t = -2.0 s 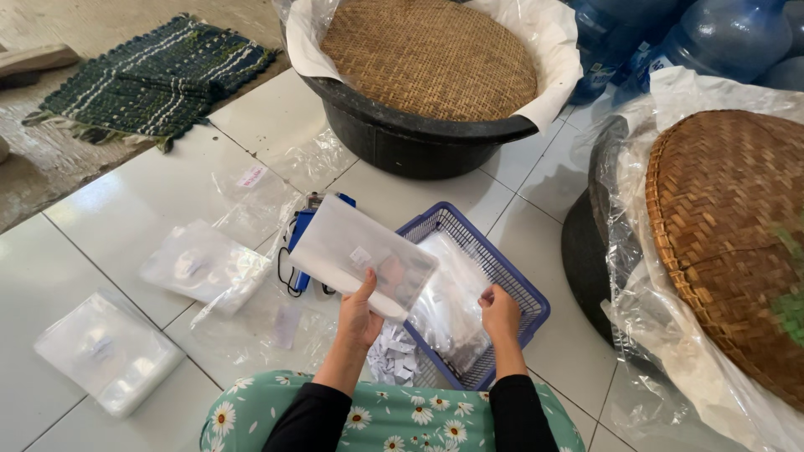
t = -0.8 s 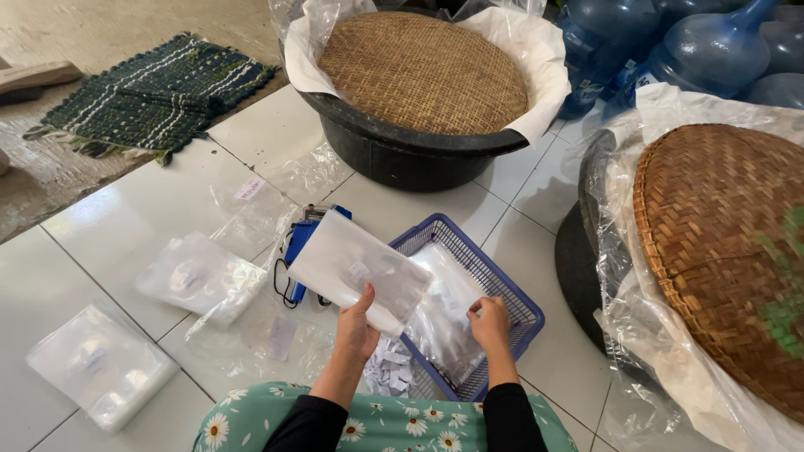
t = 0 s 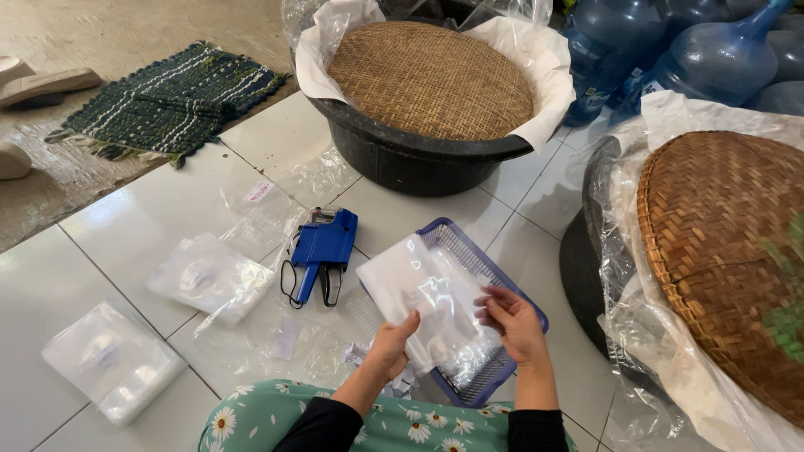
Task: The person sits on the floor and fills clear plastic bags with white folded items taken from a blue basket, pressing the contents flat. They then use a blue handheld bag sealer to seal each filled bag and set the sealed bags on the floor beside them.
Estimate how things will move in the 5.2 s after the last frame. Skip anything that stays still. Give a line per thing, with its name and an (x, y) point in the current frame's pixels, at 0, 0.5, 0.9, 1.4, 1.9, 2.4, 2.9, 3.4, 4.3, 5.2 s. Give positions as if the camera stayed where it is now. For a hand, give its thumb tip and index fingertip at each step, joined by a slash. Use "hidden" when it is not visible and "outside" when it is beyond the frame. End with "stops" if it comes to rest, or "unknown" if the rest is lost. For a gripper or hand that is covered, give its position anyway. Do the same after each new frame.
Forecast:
stack of clear plastic bags: (417, 299) (421, 299) (423, 299) (425, 299) (401, 284) (392, 275) (408, 283) (406, 299) (412, 291) (419, 301)
left hand: (415, 311)/(422, 313) (410, 306)/(425, 310) (398, 305)/(422, 306) (414, 309)/(428, 308) (392, 295)/(404, 288) (392, 293)/(396, 281) (413, 306)/(417, 296) (326, 274)/(329, 263) (390, 291)/(403, 280) (415, 305)/(419, 303)
right hand: (492, 302)/(486, 290) (468, 304)/(472, 285) (471, 307)/(481, 277) (444, 312)/(454, 276) (442, 313)/(453, 286) (439, 312)/(440, 298) (438, 316)/(432, 301) (428, 322)/(431, 305) (428, 325)/(430, 309) (509, 292)/(517, 281)

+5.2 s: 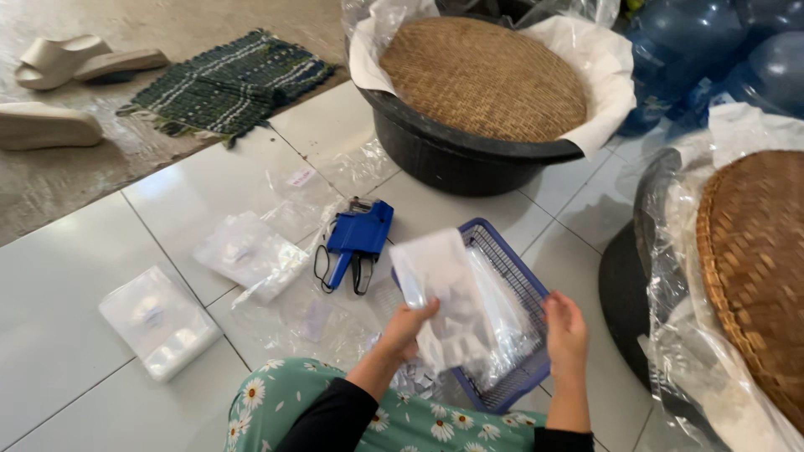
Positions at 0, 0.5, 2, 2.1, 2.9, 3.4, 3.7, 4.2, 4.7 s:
stack of clear plastic bags: (442, 296) (402, 266) (451, 301) (449, 300) (441, 296) (425, 279) (442, 290) (438, 285) (395, 265)
clear plastic bag: hidden (487, 309) (480, 299) (495, 292) hidden hidden hidden hidden hidden
left hand: (437, 300)/(442, 299) (395, 276)/(405, 267) (444, 307)/(452, 305) (441, 306)/(451, 305) (444, 308)/(448, 298) (429, 298)/(429, 282) (454, 319)/(453, 303) (449, 310)/(448, 296) (407, 282)/(403, 267)
right hand: (545, 299)/(554, 288) (463, 348)/(506, 304) (514, 306)/(524, 287) (526, 306)/(541, 283) (481, 311)/(493, 292) (538, 316)/(510, 298) (524, 319)/(480, 299) (531, 316)/(484, 292) (458, 343)/(512, 307)

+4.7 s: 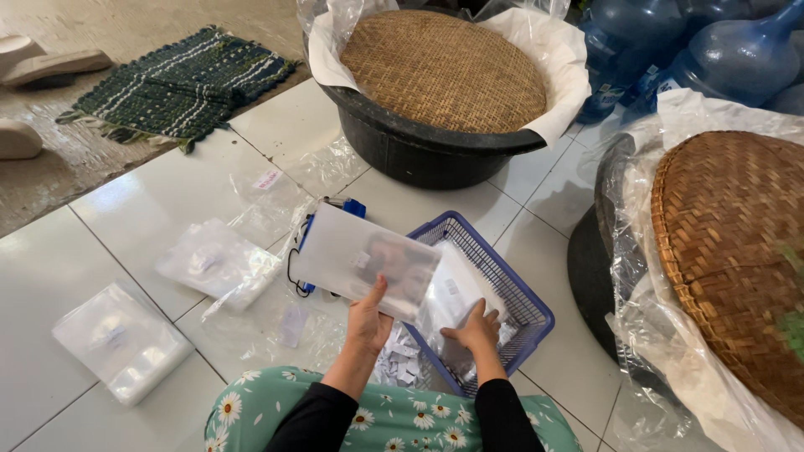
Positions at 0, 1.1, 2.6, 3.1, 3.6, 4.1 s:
stack of clear plastic bags: (368, 261) (425, 286) (413, 271) (406, 274) (380, 265) (376, 266)
clear plastic bag: (459, 295) (513, 272) hidden hidden hidden hidden
left hand: (381, 278)/(376, 263) (425, 305)/(428, 294) (419, 296)/(415, 278) (417, 295)/(416, 277) (394, 283)/(392, 269) (391, 281)/(388, 268)
right hand: (437, 334)/(487, 294) (542, 293)/(549, 273) (498, 286)/(504, 262) (459, 297)/(466, 267) (445, 344)/(473, 297) (471, 300)/(473, 294)

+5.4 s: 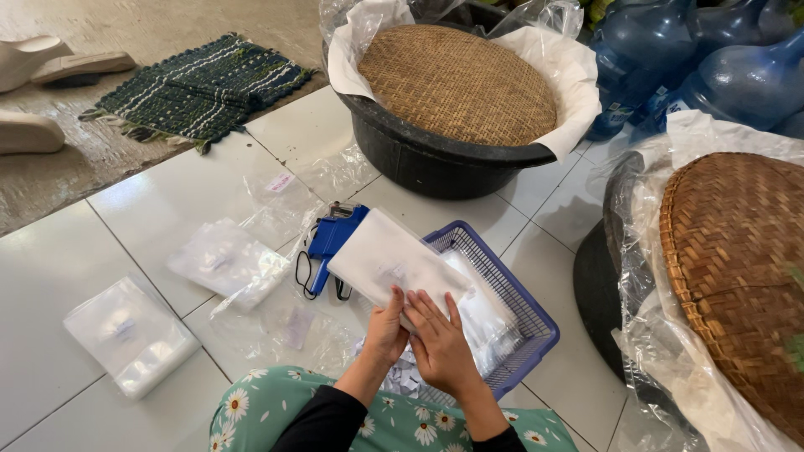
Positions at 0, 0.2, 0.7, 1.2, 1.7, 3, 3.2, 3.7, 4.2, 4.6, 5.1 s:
stack of clear plastic bags: (397, 270) (401, 275) (417, 281) (431, 300) (380, 273) (409, 290) (409, 284) (413, 286) (421, 290) (427, 293) (418, 281)
clear plastic bag: hidden hidden hidden hidden (471, 304) (495, 261) (431, 274) hidden hidden hidden hidden
left hand: (395, 288)/(408, 284) (398, 289)/(406, 277) (421, 304)/(424, 288) (437, 321)/(440, 308) (389, 288)/(389, 278) (416, 304)/(415, 292) (410, 305)/(422, 292) (407, 297)/(418, 290) (430, 316)/(431, 303) (435, 319)/(435, 305) (429, 312)/(429, 294)
right hand: (415, 337)/(406, 305) (437, 322)/(462, 287) (477, 302)/(504, 281) (474, 304)/(475, 281) (424, 345)/(454, 301) (489, 304)/(496, 277) (442, 319)/(440, 288) (467, 298)/(499, 272) (483, 301)/(482, 289) (497, 309)/(494, 297) (466, 307)/(468, 293)

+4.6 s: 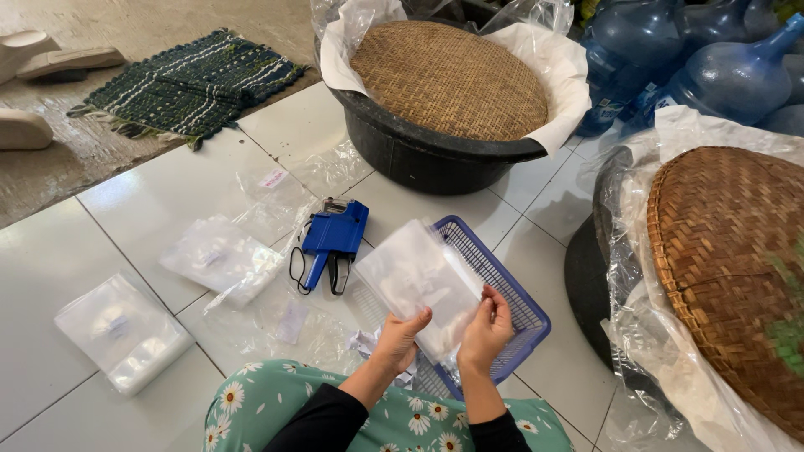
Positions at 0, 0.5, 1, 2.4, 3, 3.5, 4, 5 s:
stack of clear plastic bags: (420, 286) (410, 274) (412, 278) (374, 268) (385, 271) (403, 273) (414, 276) (419, 272)
clear plastic bag: hidden hidden hidden (464, 300) (475, 267) hidden hidden hidden
left hand: (428, 311)/(427, 298) (422, 304)/(422, 287) (423, 306)/(424, 292) (390, 283)/(384, 269) (401, 289)/(394, 276) (409, 292)/(416, 283) (411, 295)/(418, 283) (400, 281)/(405, 267)
right hand: (489, 301)/(486, 289) (458, 299)/(460, 286) (456, 299)/(491, 271) (425, 330)/(458, 288) (475, 298)/(477, 267) (420, 316)/(419, 280) (468, 296)/(481, 273) (441, 311)/(438, 302)

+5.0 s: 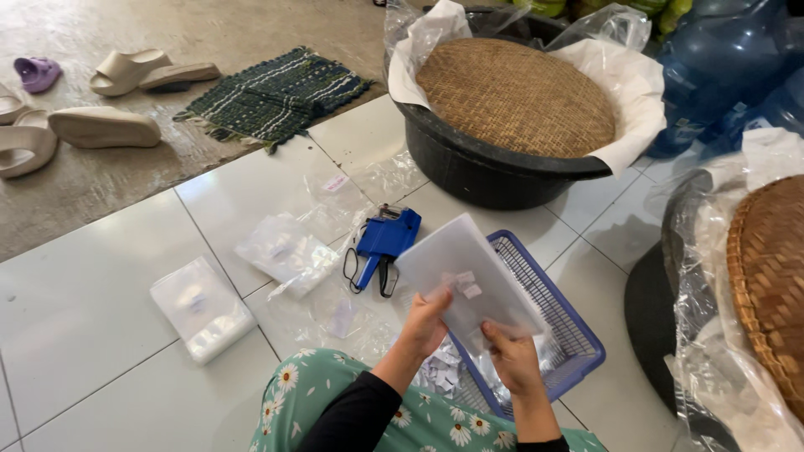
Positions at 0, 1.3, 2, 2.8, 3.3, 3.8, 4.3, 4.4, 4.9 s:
stack of clear plastic bags: (467, 284) (429, 271) (453, 292) (474, 296) (476, 322) (471, 316) (460, 283) (472, 292) (468, 285)
clear plastic bag: hidden (516, 320) (529, 277) hidden hidden hidden hidden hidden hidden
left hand: (448, 290)/(454, 278) (435, 286)/(437, 274) (459, 308)/(461, 298) (472, 314)/(480, 305) (468, 312)/(456, 288) (463, 315)/(455, 293) (458, 299)/(463, 296) (471, 311)/(477, 312) (478, 317)/(481, 307)
right hand: (487, 326)/(485, 316) (459, 350)/(487, 311) (531, 322)/(541, 286) (519, 319)/(550, 291) (493, 328)/(499, 302) (479, 336)/(497, 298) (523, 319)/(488, 306) (520, 323)/(479, 310) (493, 328)/(498, 303)

